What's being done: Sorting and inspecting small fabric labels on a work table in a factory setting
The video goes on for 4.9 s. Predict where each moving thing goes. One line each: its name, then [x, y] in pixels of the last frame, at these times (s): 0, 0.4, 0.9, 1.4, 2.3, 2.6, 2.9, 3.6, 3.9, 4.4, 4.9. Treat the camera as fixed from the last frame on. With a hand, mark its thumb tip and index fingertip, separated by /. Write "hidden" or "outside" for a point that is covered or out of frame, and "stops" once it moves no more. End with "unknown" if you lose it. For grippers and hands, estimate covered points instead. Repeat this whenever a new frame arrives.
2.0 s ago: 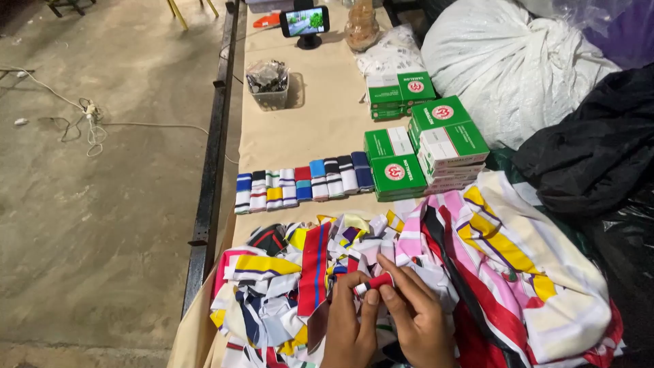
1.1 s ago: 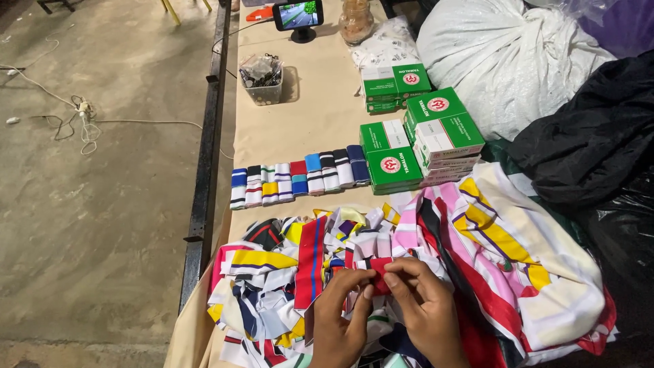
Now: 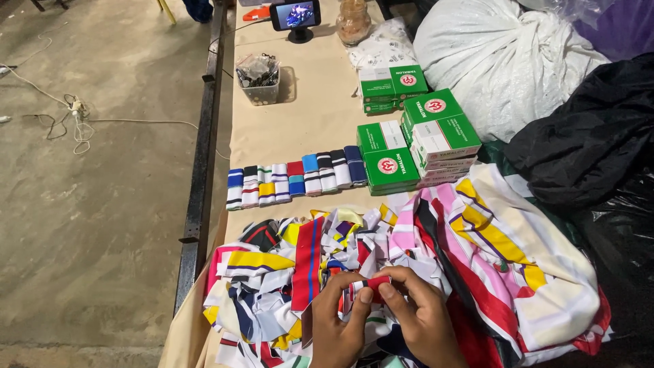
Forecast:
red, white and black striped fabric strip: [375, 285] [369, 288] [369, 291] [365, 283] [360, 285] [372, 280] [373, 273] [369, 281] [366, 279] [357, 280] [372, 278]
left hand: [367, 285]/[368, 284] [365, 286]/[365, 292] [365, 289]/[366, 291] [359, 284]/[359, 284] [352, 285]/[354, 280] [361, 289]/[356, 272] [364, 291]/[360, 276] [358, 291]/[353, 280] [361, 283]/[363, 273] [354, 282]/[356, 269] [370, 293]/[363, 259]
right hand: [383, 285]/[375, 282] [376, 290]/[375, 294] [376, 291]/[372, 296] [375, 288]/[365, 256] [372, 292]/[366, 275] [387, 282]/[390, 270] [390, 281]/[384, 270] [384, 285]/[376, 271] [382, 284]/[375, 268] [368, 294]/[363, 258] [386, 283]/[383, 272]

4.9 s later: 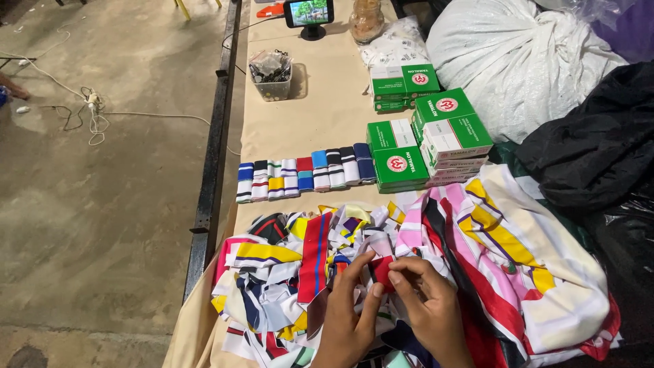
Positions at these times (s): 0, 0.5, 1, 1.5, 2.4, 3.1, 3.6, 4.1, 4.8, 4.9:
red, white and black striped fabric strip: [380, 272] [377, 270] [384, 278] [378, 271] [375, 263] [361, 273] [361, 271] [373, 272] stops
left hand: [378, 285]/[372, 253] [368, 285]/[366, 262] [379, 286]/[379, 270] [372, 274]/[374, 269] [364, 279]/[363, 261] [357, 276]/[356, 269] [359, 274]/[357, 266] [364, 280]/[354, 263] [366, 282]/[365, 264] [366, 282]/[366, 266]
right hand: [394, 277]/[391, 267] [382, 283]/[378, 263] [395, 283]/[387, 270] [384, 276]/[375, 246] [384, 280]/[383, 262] [373, 279]/[367, 259] [375, 278]/[367, 241] [385, 280]/[396, 273] [384, 280]/[382, 257] [384, 278]/[380, 261]

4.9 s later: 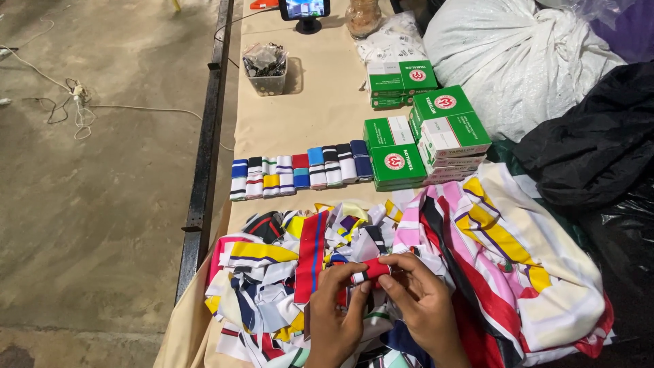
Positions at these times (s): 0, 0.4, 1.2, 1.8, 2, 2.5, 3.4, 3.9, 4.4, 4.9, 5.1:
red, white and black striped fabric strip: [372, 270] [373, 276] [375, 281] [376, 280] [376, 278] [375, 285] [373, 280] [373, 286] [377, 285] [375, 279] [381, 275]
left hand: [365, 283]/[365, 267] [366, 282]/[364, 269] [368, 280]/[369, 279] [369, 280]/[368, 282] [370, 280]/[371, 282] [370, 282]/[366, 294] [363, 279]/[366, 272] [357, 279]/[364, 281] [367, 280]/[369, 288] [362, 281]/[364, 270] [369, 281]/[371, 265]
right hand: [383, 279]/[379, 262] [386, 280]/[379, 268] [380, 282]/[376, 274] [383, 279]/[376, 276] [382, 277]/[375, 276] [381, 284]/[381, 287] [379, 281]/[369, 266] [376, 286]/[376, 280] [382, 286]/[378, 281] [380, 284]/[383, 266] [388, 277]/[395, 267]

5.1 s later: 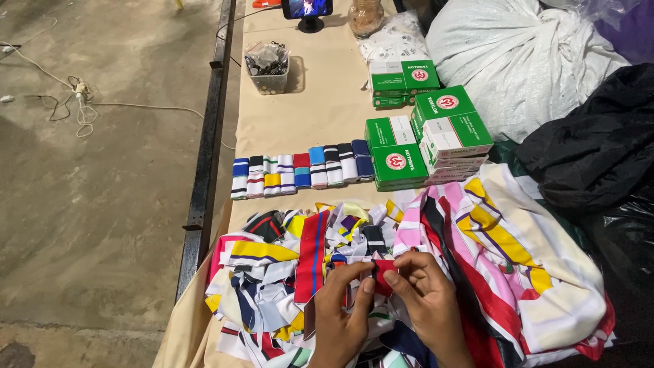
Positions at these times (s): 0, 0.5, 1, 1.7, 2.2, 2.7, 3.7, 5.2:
red, white and black striped fabric strip: [381, 275] [379, 267] [369, 274] [368, 270] [381, 270] [381, 272] [378, 264] [374, 270]
left hand: [369, 280]/[371, 265] [370, 281]/[368, 259] [360, 278]/[360, 269] [359, 277]/[354, 252] [381, 286]/[384, 270] [372, 288]/[374, 263] [372, 271]/[375, 257] [368, 274]/[371, 267]
right hand: [389, 276]/[396, 266] [383, 283]/[379, 257] [377, 279]/[364, 264] [381, 277]/[377, 237] [395, 274]/[385, 270] [383, 283]/[376, 260] [389, 274]/[388, 239] [391, 277]/[390, 243]

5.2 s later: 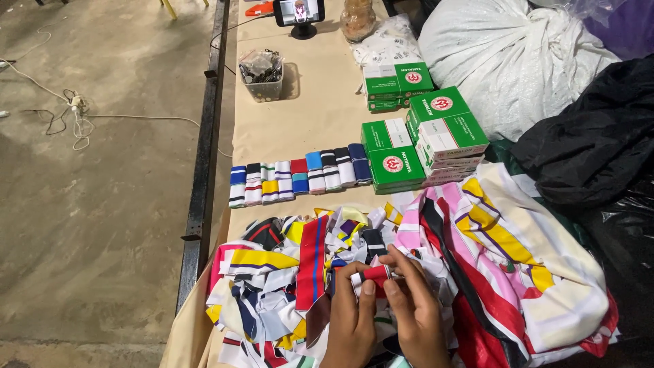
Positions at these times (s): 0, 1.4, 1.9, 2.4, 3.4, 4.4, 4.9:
right hand: [390, 282]/[388, 248] [390, 281]/[382, 268] [377, 283]/[374, 248] [390, 280]/[394, 258] [382, 278]/[373, 254] [390, 285]/[386, 274] [384, 291]/[378, 272]

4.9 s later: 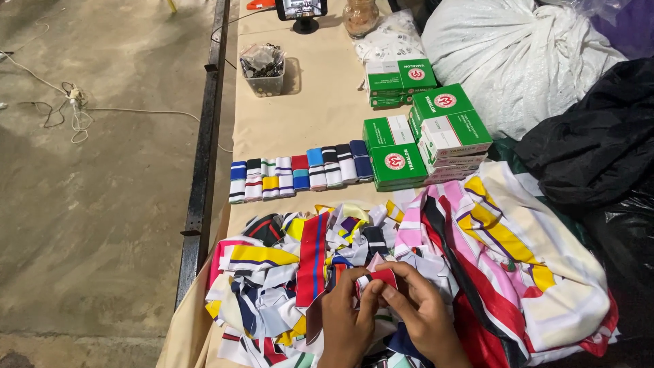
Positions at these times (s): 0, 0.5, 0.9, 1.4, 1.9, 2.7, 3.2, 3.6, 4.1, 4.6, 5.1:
red, white and black striped fabric strip: [379, 280] [384, 286] [378, 292] [381, 284] [376, 280] [367, 303] [365, 294] [361, 289] [312, 227] [283, 188] [286, 174]
left hand: [375, 280]/[370, 278] [376, 285]/[380, 284] [373, 292]/[375, 274] [382, 290]/[383, 275] [373, 288]/[370, 275] [366, 312]/[362, 290] [363, 306]/[358, 294] [357, 298]/[351, 289] [309, 238]/[305, 234] [285, 192]/[278, 192] [287, 176]/[280, 173]
right hand: [386, 288]/[379, 268] [391, 293]/[385, 279] [388, 304]/[375, 295] [392, 287]/[385, 272] [386, 294]/[382, 264] [374, 312]/[368, 295] [375, 305]/[367, 281] [370, 299]/[364, 280] [363, 283]/[361, 262] [360, 284]/[356, 266] [363, 282]/[357, 267]

